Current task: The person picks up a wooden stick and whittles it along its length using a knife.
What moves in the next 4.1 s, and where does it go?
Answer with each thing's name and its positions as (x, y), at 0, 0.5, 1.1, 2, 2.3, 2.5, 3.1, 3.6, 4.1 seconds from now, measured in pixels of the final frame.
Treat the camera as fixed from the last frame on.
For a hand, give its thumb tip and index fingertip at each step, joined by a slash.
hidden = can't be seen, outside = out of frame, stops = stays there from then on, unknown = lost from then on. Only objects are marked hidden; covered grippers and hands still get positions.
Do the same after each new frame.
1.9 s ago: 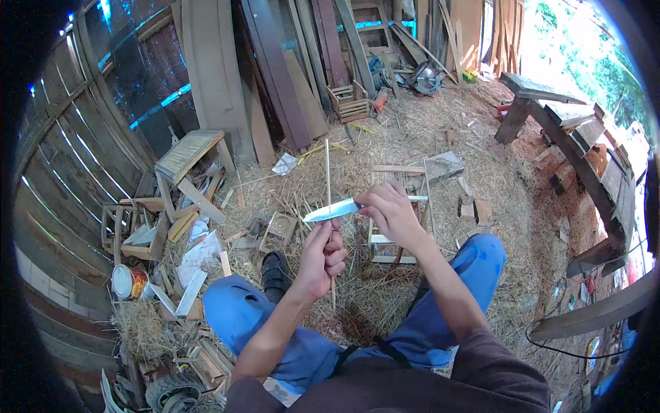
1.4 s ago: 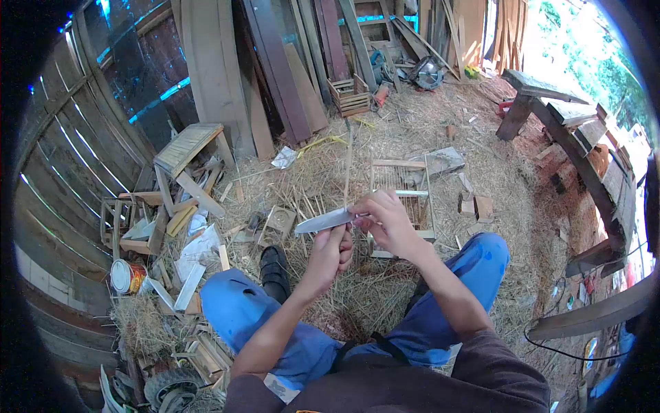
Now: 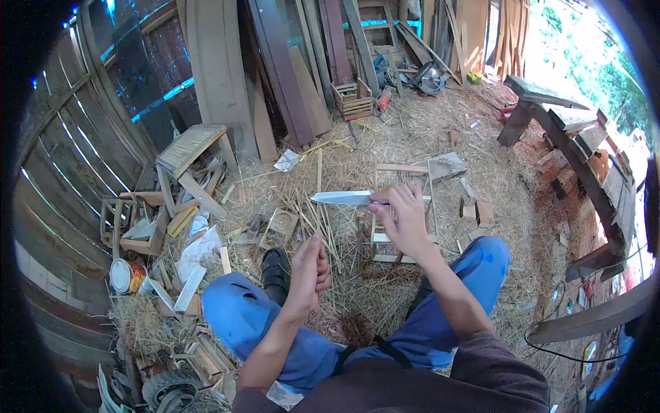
knife with steel blade: (353, 198) (301, 198) (311, 236) (313, 237) (359, 177) (354, 183) (362, 184) (346, 196) (345, 218)
thin wooden stick: (318, 219) (320, 183) (332, 216) (325, 216) (326, 235) (323, 232) (337, 230) (336, 223) (324, 234)
left hand: (316, 237)/(320, 256) (313, 196)/(323, 206) (325, 244)/(334, 245) (320, 242)/(328, 254) (320, 251)/(332, 238) (316, 251)/(329, 240) (325, 253)/(336, 253) (327, 245)/(334, 245) (315, 249)/(311, 243)
right hand: (375, 207)/(378, 200) (332, 205)/(334, 194) (333, 247)/(335, 233) (332, 244)/(336, 225) (368, 192)/(379, 179) (367, 195)/(379, 182) (378, 196)/(388, 188) (353, 210)/(359, 192) (358, 225)/(362, 215)

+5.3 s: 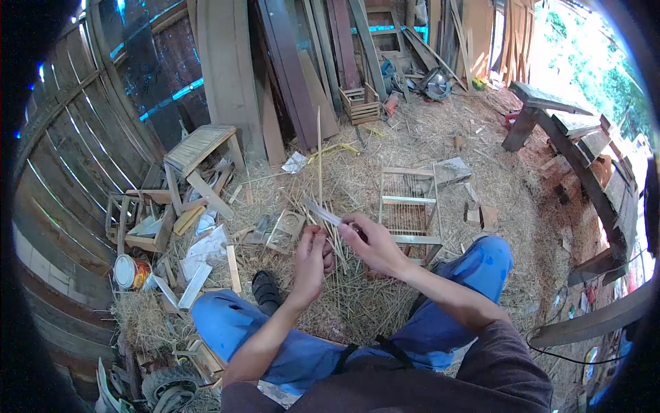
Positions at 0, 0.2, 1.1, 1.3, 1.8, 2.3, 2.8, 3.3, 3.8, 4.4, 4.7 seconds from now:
knife with steel blade: (332, 219) (321, 232) (348, 209) (369, 190) (347, 196) (331, 214) (321, 231) (321, 244) (322, 243) (330, 231) (335, 224)
thin wooden stick: (320, 191) (335, 196) (346, 221) (345, 214) (348, 223) (340, 229) (333, 217) (338, 219) (335, 215) (332, 211) (331, 212)
left hand: (321, 231)/(327, 236) (329, 237)/(335, 238) (340, 247)/(348, 251) (332, 253)/(341, 250) (340, 245)/(346, 241) (335, 238)/(342, 242) (329, 238)/(336, 238) (335, 244)/(341, 249) (333, 244)/(338, 255) (326, 243)/(332, 251) (326, 240)/(337, 237)
right hand: (342, 230)/(344, 223) (337, 241)/(342, 229) (358, 219)/(366, 201) (379, 206)/(388, 189) (354, 208)/(355, 200) (341, 223)/(343, 216) (343, 240)/(341, 222) (347, 251)/(344, 234) (347, 247)/(345, 230) (353, 237)/(350, 219) (358, 229)/(358, 211)

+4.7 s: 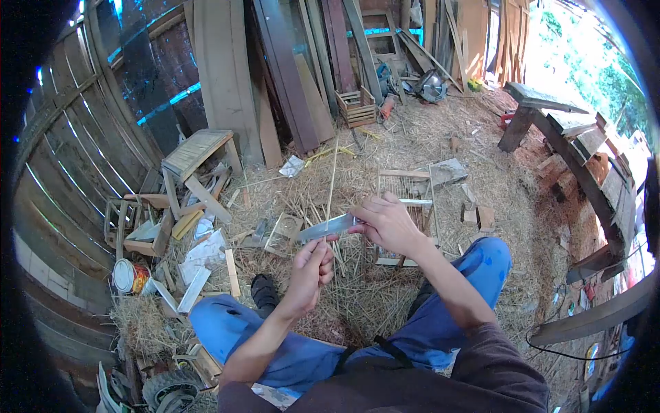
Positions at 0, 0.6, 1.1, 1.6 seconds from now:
knife with steel blade: (332, 226) (327, 233) (319, 236) (328, 236)
right hand: (355, 231)/(355, 213) (348, 242)/(356, 233) (339, 246)/(343, 231) (350, 243)/(355, 227)

